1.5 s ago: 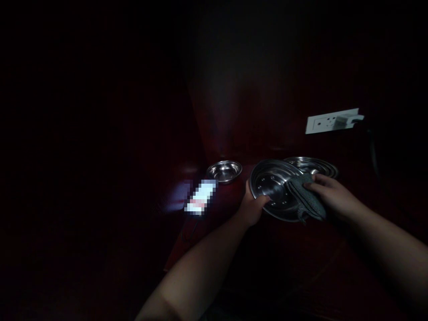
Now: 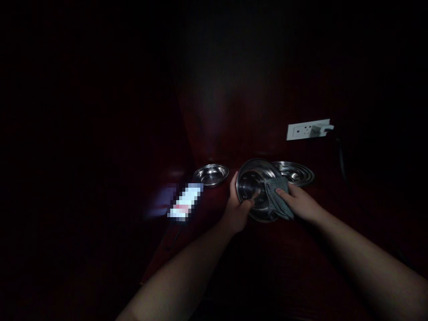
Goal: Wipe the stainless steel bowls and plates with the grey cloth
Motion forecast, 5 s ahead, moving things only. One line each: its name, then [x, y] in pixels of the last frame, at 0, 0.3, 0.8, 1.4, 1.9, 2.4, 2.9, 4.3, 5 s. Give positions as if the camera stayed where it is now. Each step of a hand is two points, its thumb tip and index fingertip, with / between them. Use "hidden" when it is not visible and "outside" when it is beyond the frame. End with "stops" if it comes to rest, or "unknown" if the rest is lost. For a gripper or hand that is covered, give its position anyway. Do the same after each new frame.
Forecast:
stainless steel bowl: [259, 190] [256, 189] [256, 190] [257, 192] [258, 193] [265, 198] [257, 188] [259, 190] [265, 201]
left hand: [255, 199]/[239, 172] [250, 198]/[237, 174] [247, 198]/[241, 179] [249, 198]/[241, 175] [248, 197]/[244, 178] [244, 186]/[248, 184] [246, 188]/[237, 176] [252, 195]/[241, 175] [244, 198]/[246, 186]

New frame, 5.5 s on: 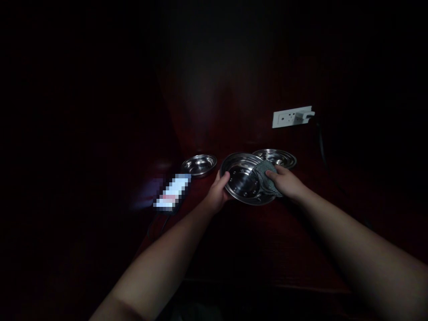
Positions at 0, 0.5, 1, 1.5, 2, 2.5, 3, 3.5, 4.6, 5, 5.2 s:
stainless steel bowl: [249, 178] [248, 182] [250, 185] [250, 177] [247, 177] [251, 183] [254, 191] [261, 214] [252, 186] [253, 193] [255, 197]
grey cloth: [267, 177] [267, 181] [268, 181] [269, 177] [268, 178] [268, 181] [268, 185] [266, 197] [267, 183] [267, 185] [268, 187]
left hand: [229, 172]/[231, 166] [232, 182]/[231, 169] [232, 183]/[233, 170] [230, 173]/[230, 162] [236, 180]/[231, 163] [236, 181]/[232, 166] [233, 182]/[237, 175] [232, 187]/[242, 196] [230, 179]/[236, 175] [230, 180]/[240, 185] [231, 182]/[241, 189]
right hand: [265, 171]/[264, 172] [264, 173]/[261, 174] [264, 174]/[261, 174] [266, 169]/[264, 170] [265, 170]/[263, 171] [265, 172]/[261, 173] [262, 176]/[258, 175] [257, 185]/[256, 188] [262, 174]/[259, 174] stops

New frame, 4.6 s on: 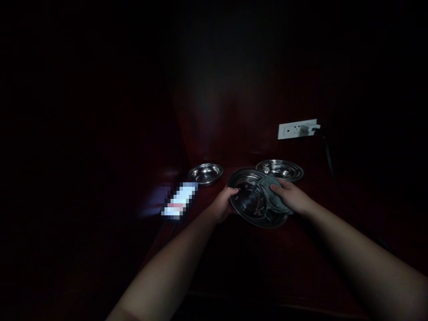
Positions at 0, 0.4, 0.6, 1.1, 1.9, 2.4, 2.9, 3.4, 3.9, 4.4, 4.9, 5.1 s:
stainless steel bowl: [259, 197] [260, 204] [262, 209] [264, 214] [262, 204] [257, 186] [255, 187] [254, 188] [253, 189] [257, 198] [261, 203] [260, 197]
grey cloth: [274, 193] [275, 196] [276, 198] [273, 198] [274, 192] [279, 182] [275, 187] [273, 190] [274, 192] [277, 194] [277, 195] [276, 192]
left hand: [238, 189]/[243, 185] [237, 190]/[247, 195] [238, 192]/[249, 200] [241, 193]/[249, 201] [235, 180]/[246, 179] [253, 199]/[239, 171] [246, 190]/[232, 169] [248, 193]/[235, 170] [240, 196]/[237, 174] [238, 200]/[240, 180] [239, 196]/[244, 185] [236, 186]/[242, 179]
right hand: [270, 185]/[266, 185] [270, 186]/[265, 186] [269, 187]/[265, 187] [267, 188]/[264, 190] [269, 182]/[268, 183] [279, 175]/[278, 177] [270, 182]/[269, 179] [269, 183]/[267, 182] [269, 185]/[266, 184] [269, 189]/[266, 184] [269, 191]/[265, 187] [270, 185]/[268, 182]

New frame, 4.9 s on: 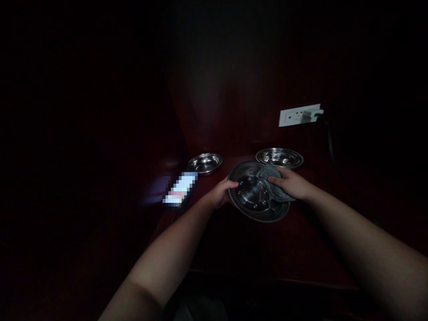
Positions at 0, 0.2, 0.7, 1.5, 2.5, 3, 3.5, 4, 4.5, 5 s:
stainless steel bowl: [259, 191] [258, 185] [255, 175] [253, 175] [252, 177] [256, 183] [256, 182] [254, 177] [254, 180] [253, 173]
left hand: [237, 184]/[243, 174] [235, 174]/[241, 167] [246, 180]/[237, 158] [242, 179]/[238, 162] [238, 180]/[235, 163] [236, 180]/[238, 173] [235, 171]/[235, 163] [244, 182]/[236, 161] [243, 183]/[235, 160] [247, 182]/[232, 158]
right hand: [267, 179]/[264, 175] [269, 173]/[267, 170] [271, 169]/[270, 167] [270, 169]/[269, 168] [269, 171]/[267, 170] [269, 173]/[266, 173] [270, 173]/[267, 172] [270, 170]/[268, 171] [270, 170]/[269, 171] [274, 167]/[271, 167]

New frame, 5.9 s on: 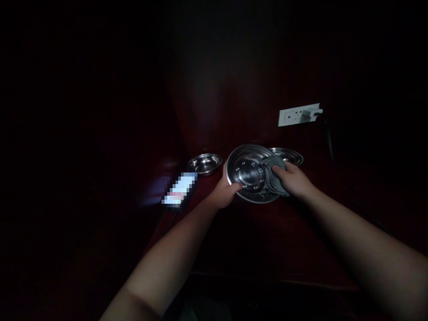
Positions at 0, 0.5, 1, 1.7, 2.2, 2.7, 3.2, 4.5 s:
left hand: [244, 185]/[234, 158] [243, 180]/[230, 155] [246, 184]/[233, 156] [229, 177]/[235, 166] [235, 176]/[234, 165] [237, 175]/[233, 163] [237, 174]/[232, 161] [241, 180]/[233, 159]

